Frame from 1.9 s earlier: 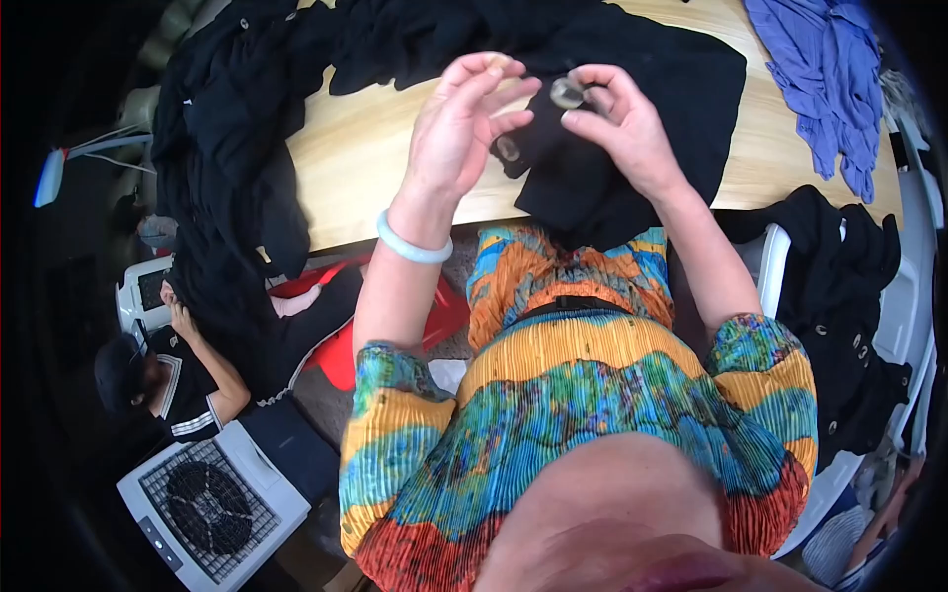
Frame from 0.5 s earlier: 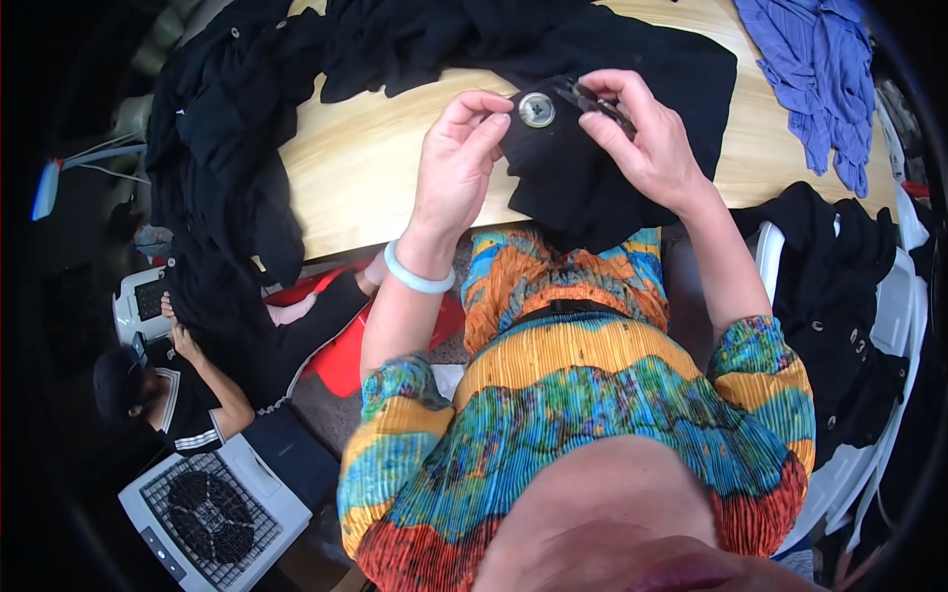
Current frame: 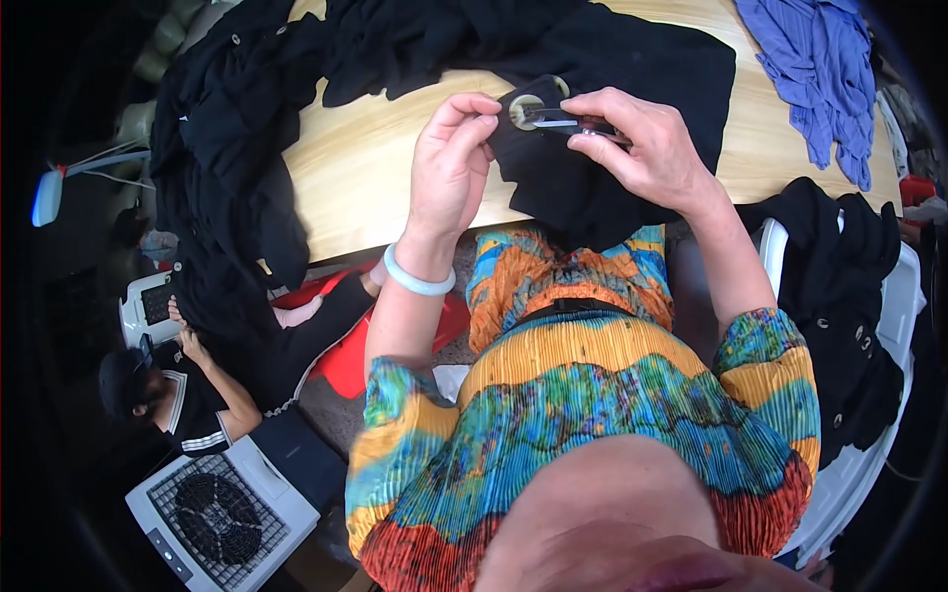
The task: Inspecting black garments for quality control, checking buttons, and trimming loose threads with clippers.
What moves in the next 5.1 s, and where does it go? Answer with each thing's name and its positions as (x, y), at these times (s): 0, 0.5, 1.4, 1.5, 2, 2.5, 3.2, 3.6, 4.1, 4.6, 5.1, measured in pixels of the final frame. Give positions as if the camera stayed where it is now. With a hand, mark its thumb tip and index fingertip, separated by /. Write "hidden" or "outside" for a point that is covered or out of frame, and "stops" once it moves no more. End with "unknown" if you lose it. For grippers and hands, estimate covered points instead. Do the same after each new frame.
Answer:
metal thread clippers: (566, 121) (572, 125) (580, 103) (578, 97) (607, 64) (604, 70) (600, 79) (574, 133) (572, 123) (674, 84) (643, 65)
left hand: (488, 116)/(491, 102) (499, 122)/(503, 108) (545, 151)/(553, 125) (548, 145)/(550, 112) (473, 96)/(485, 91) (545, 124)/(538, 99) (551, 123)/(555, 122) (539, 106)/(545, 107) (558, 122)/(559, 122) (386, 189)/(393, 179) (525, 117)/(504, 113)
right hand: (580, 141)/(578, 109) (577, 141)/(572, 113) (579, 138)/(557, 84) (577, 130)/(555, 80) (610, 94)/(580, 68) unknown

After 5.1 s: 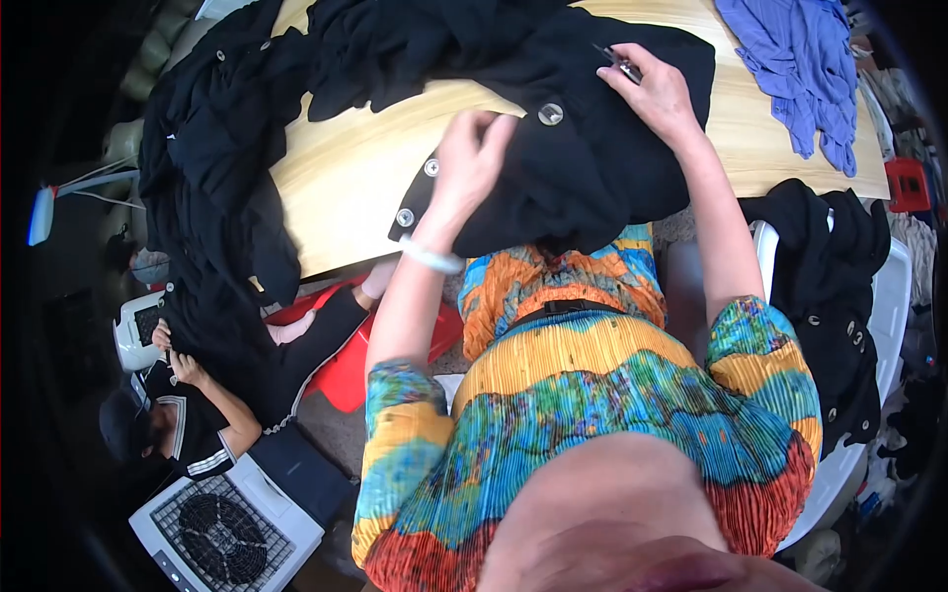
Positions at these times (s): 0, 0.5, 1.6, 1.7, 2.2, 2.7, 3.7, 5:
metal thread clippers: (622, 65) (601, 76) hidden hidden hidden hidden (493, 20) (500, 15)
black buttoned garment: (585, 141) (563, 140) (635, 78) (675, 42) outside outside (501, 22) (501, 22)
left hand: (507, 123)/(486, 120) (442, 150)/(438, 124) (682, 85)/outside (682, 203)/(659, 74) (589, 127)/(590, 87) outside (226, 73)/(221, 74) (146, 105)/(156, 97)
right hand: (607, 72)/(617, 51) (595, 97)/(592, 48) (634, 89)/(645, 8) (717, 34)/outside (818, 6)/outside unknown

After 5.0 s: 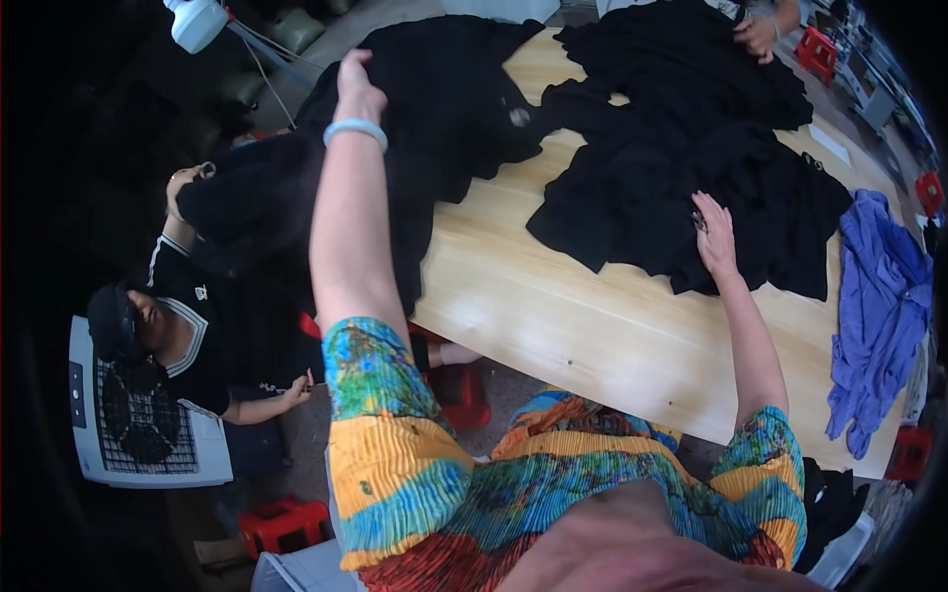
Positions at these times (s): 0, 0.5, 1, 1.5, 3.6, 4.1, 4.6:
metal thread clippers: (698, 219) (696, 218) (696, 227) (700, 238) (709, 247) (734, 292) (755, 336)
black buttoned garment: (430, 111) (429, 148) (425, 164) (419, 164) hidden hidden (811, 294)
left hand: (379, 43)/(389, 45) (413, 118)/(409, 130) (421, 178)/(405, 185) (355, 188)/(348, 189) unknown
right hand: (708, 223)/(699, 196) (706, 222)/(695, 194) (702, 228)/(693, 199) (707, 232)/(704, 209) (715, 241)/(712, 222) (853, 265)/(844, 227) (750, 338)/(753, 325)

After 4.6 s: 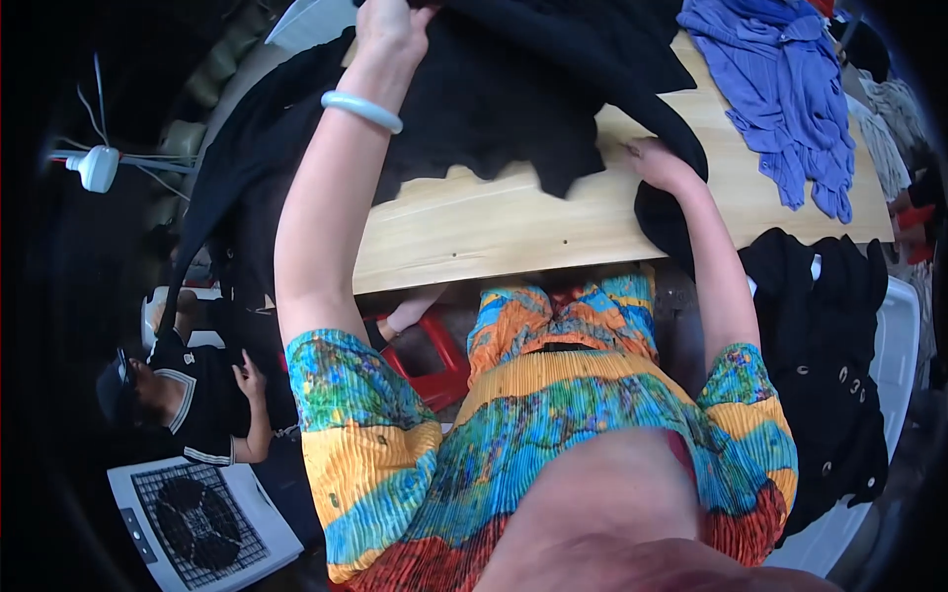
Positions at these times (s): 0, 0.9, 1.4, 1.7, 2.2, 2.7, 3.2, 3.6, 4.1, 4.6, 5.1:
metal thread clippers: (634, 149) (606, 167) (589, 143) (578, 127) (556, 100) (552, 156) (468, 152) (481, 145) (495, 156) (504, 142) (485, 181)
black buttoned garment: (541, 37) (527, 118) (585, 88) (660, 106) (560, 169) (570, 188) (504, 179) (509, 162) (534, 166) (533, 173) (533, 162)
left hand: outside (553, 162)/(552, 160) (652, 163)/(620, 107) (697, 121)/(666, 49) (522, 239)/(535, 239) (503, 207)/(486, 189) (427, 200)/(431, 168) (462, 185)/(452, 170) (462, 182)/(464, 186) (455, 175)/(462, 181) (456, 169)/(466, 171)
right hand: (626, 152)/(627, 142) (588, 178)/(601, 138) (761, 30)/(733, 30) unknown

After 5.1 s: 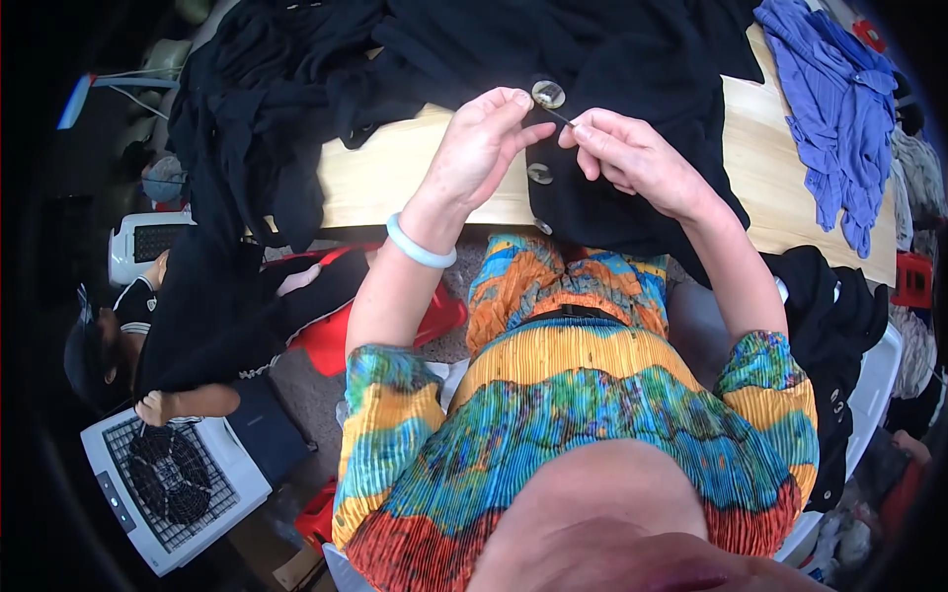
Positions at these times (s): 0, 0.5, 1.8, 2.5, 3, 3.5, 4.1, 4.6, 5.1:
metal thread clippers: (560, 117) (559, 106) (626, 96) (611, 92) (609, 97) (607, 95) (609, 97) (615, 101) (597, 132)
black buttoned garment: (622, 111) (622, 105) (635, 119) (634, 119) (635, 122) (635, 122) (636, 124) (637, 122) (643, 119)
left hand: (523, 94)/(535, 99) (536, 99)/(548, 104) (558, 134)/(558, 99) (578, 121)/(567, 101) (563, 118)/(559, 115) (564, 124)/(560, 126) (577, 125)/(569, 122) (562, 115)/(568, 115) (583, 132)/(583, 134)
right hand: (581, 129)/(568, 147) (573, 112)/(565, 136) (616, 121)/(588, 62) (591, 113)/(587, 81) (593, 122)/(588, 89) (595, 120)/(585, 92) (595, 121)/(587, 95) (632, 118)/(625, 121) (616, 140)/(607, 161)

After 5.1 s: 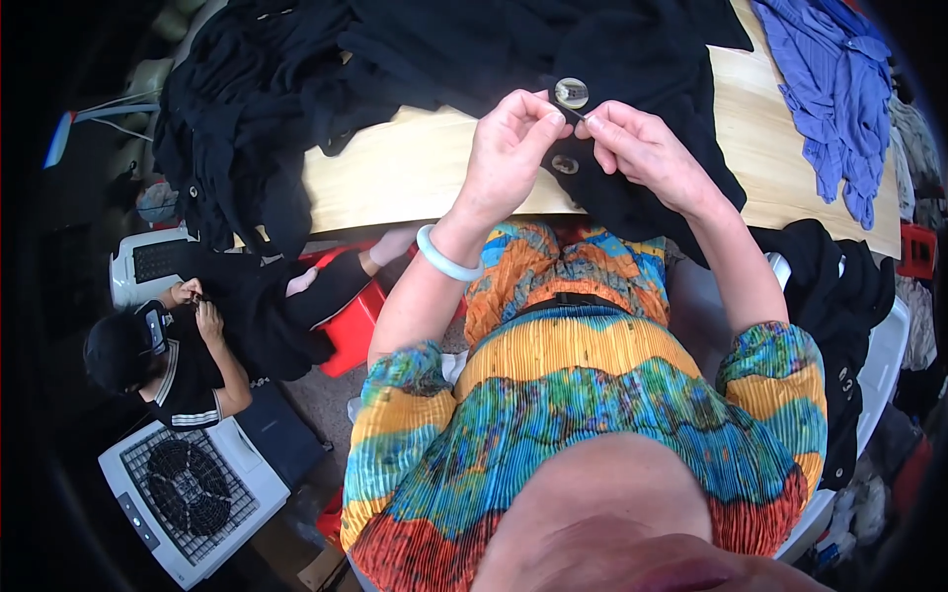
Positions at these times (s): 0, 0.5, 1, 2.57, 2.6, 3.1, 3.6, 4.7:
metal thread clippers: (573, 114) (567, 152) (604, 113) (600, 63) (601, 63) (609, 66) (601, 100) (641, 85)
black buttoned garment: (622, 96) (626, 102) (621, 108) (596, 92) (597, 91) (600, 92) (605, 97) (605, 111)
left hand: (559, 115)/(559, 117) (509, 109)/(516, 106) (531, 128)/(537, 95) (566, 115)/(558, 80) (568, 116)/(558, 79) (559, 94)/(557, 86) (561, 73)/(567, 77) (560, 57)/(563, 58)
right hand: (594, 121)/(587, 143) (583, 160)/(584, 166) (585, 131)/(576, 95) (592, 91)/(576, 71) (591, 90)/(576, 71) (591, 83)/(585, 72) (620, 103)/(600, 108) (615, 92)/(622, 74)

